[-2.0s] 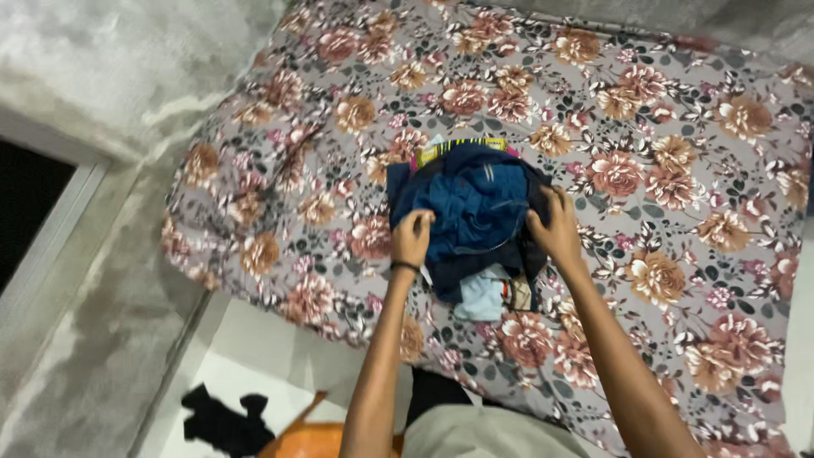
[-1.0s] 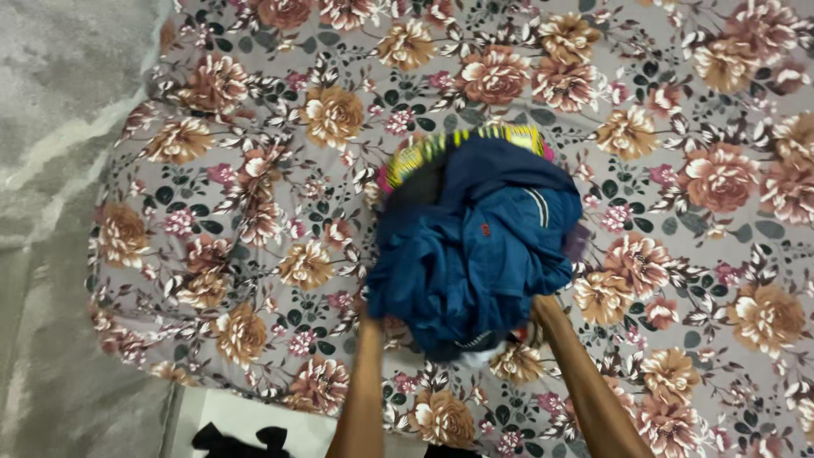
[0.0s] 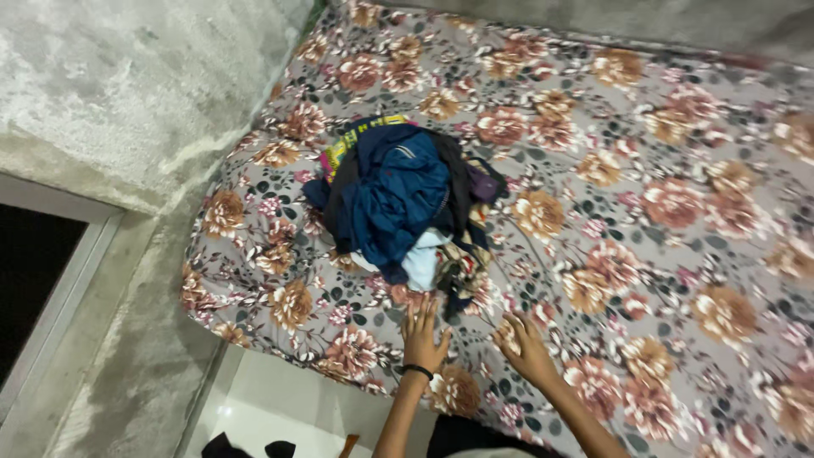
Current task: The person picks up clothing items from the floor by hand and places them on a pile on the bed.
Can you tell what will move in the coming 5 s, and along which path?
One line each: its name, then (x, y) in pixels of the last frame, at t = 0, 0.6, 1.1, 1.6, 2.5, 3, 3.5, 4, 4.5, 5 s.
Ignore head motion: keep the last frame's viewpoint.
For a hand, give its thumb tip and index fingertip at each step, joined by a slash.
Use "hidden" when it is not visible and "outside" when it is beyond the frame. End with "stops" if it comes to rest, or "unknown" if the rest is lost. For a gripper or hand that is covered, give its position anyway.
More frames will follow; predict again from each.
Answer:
left hand: (450, 330)/(436, 298) (604, 443)/(618, 403) outside outside outside outside outside outside outside outside
right hand: (499, 345)/(507, 316) outside/(679, 446) outside outside outside outside outside outside outside outside

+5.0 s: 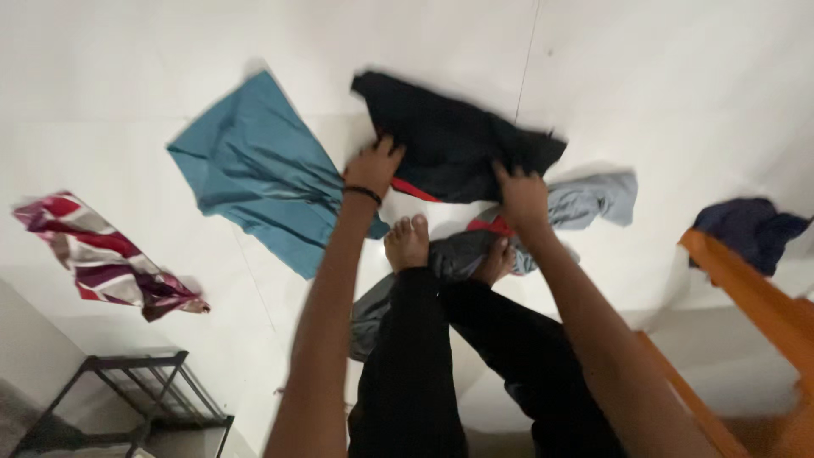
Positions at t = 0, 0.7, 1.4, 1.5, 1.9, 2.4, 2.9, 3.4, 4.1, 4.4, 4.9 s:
black shorts with red trim: (452, 140) outside hidden hidden outside outside outside outside outside outside outside
left hand: (391, 158)/(403, 145) outside unknown
right hand: (505, 193)/(492, 154) outside unknown

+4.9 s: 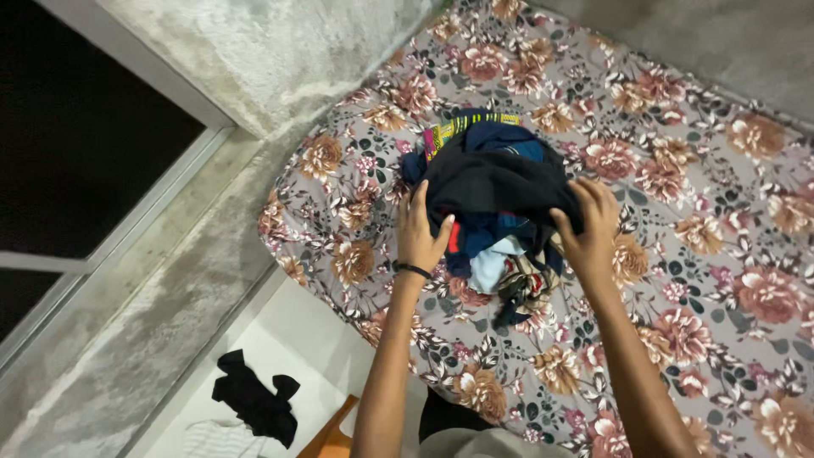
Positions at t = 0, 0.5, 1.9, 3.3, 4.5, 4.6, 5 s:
black shorts with red trim: (499, 188) (453, 194) stops
left hand: (452, 216)/(423, 182) (454, 333)/(437, 296) outside outside outside outside outside
right hand: (553, 210)/(572, 182) (506, 319)/(512, 289) outside outside outside outside outside

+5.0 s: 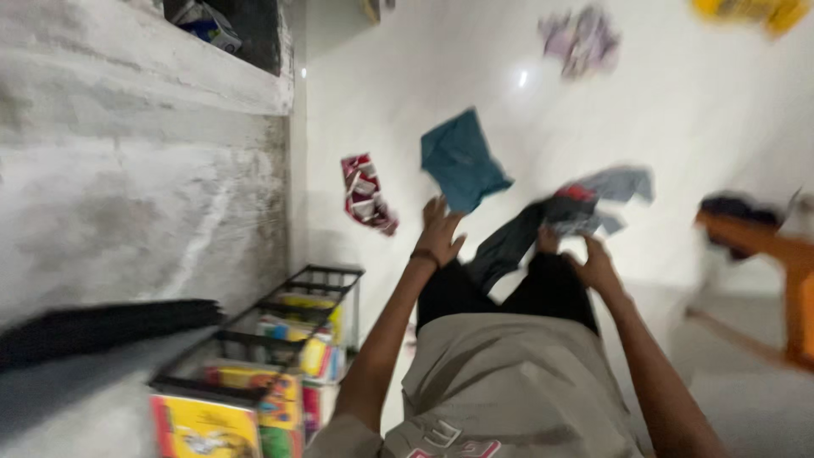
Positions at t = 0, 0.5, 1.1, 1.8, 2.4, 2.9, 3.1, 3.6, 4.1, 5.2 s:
teal garment: (463, 160) (463, 160) (460, 154) (441, 193) (505, 176) (662, 130) (718, 132) (762, 249) (680, 387) outside
left hand: (462, 235)/(461, 212) (420, 175)/(425, 144) (442, 153)/(456, 142) (416, 193)/(415, 179) (454, 169)/(461, 152) (603, 93)/(624, 75) (687, 72)/(714, 56) (812, 178)/outside (744, 361)/(766, 371) outside
right hand: (561, 249)/(576, 226) (473, 228)/(498, 204) (460, 198)/(478, 171) (464, 206)/(465, 191) (551, 198)/(556, 169) (709, 192)/(729, 160) (766, 203)/(796, 174) (758, 331)/(803, 327) (643, 452)/outside outside

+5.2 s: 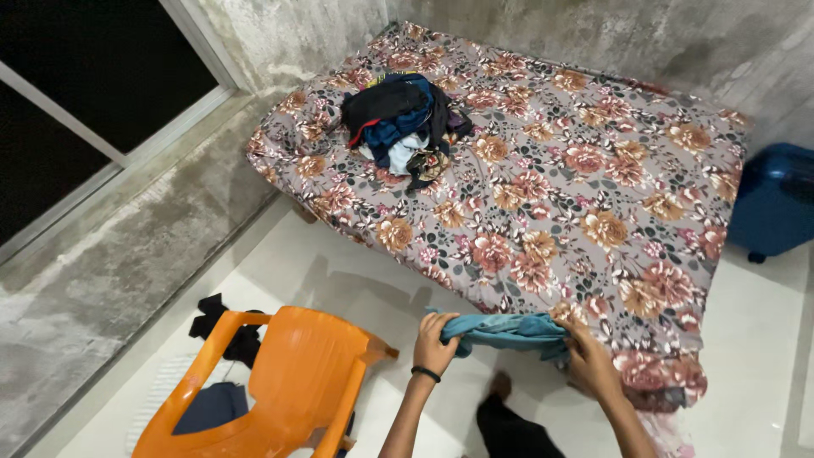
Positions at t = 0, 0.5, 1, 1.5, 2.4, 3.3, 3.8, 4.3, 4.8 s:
teal garment: (505, 332) (482, 262) (456, 191) (414, 102) (404, 100) (404, 100) hidden hidden hidden
left hand: (457, 334)/(456, 315) (442, 255)/(438, 243) (413, 175)/(408, 165) (381, 83)/(367, 64) (407, 206)/(402, 191) (539, 268)/(562, 252) (518, 341)/(553, 349) (520, 385)/(552, 404) outside
right hand: (566, 342)/(556, 321) (537, 252)/(529, 237) (496, 163)/(487, 149) (430, 93)/(438, 70) (472, 200)/(478, 189) (548, 354)/(593, 366) (499, 389)/(520, 434) (498, 429)/outside outside

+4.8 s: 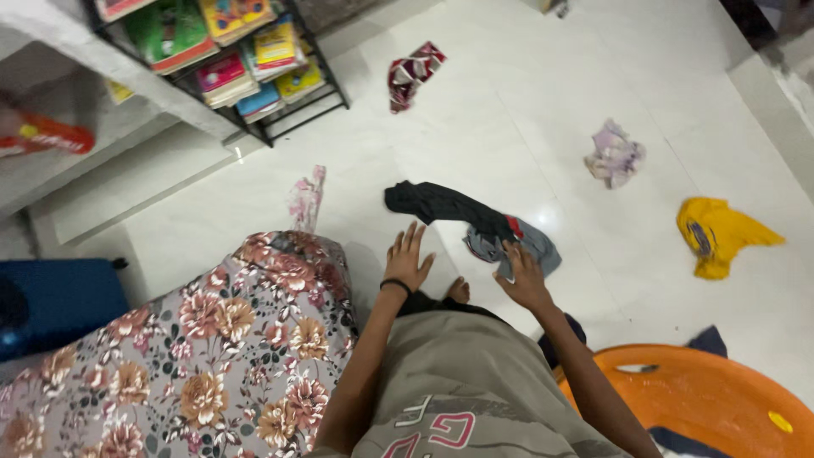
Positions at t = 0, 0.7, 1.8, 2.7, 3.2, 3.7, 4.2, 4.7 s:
dark grey garment: (448, 207) (448, 207) (456, 215) (485, 154) (455, 117) (397, 174) (351, 295) (349, 443)
left hand: (433, 256)/(421, 226) (456, 205)/(461, 182) (419, 222)/(436, 208) (455, 180)/(463, 165) (425, 140)/(431, 120) (372, 211)/(366, 188) (349, 344)/(330, 333) outside
right hand: (495, 275)/(508, 241) (516, 283)/(543, 266) (478, 235)/(473, 218) (514, 174)/(516, 149) (496, 113)/(476, 96) (430, 139)/(406, 139) (362, 243)/(337, 253) (318, 387)/(307, 410)

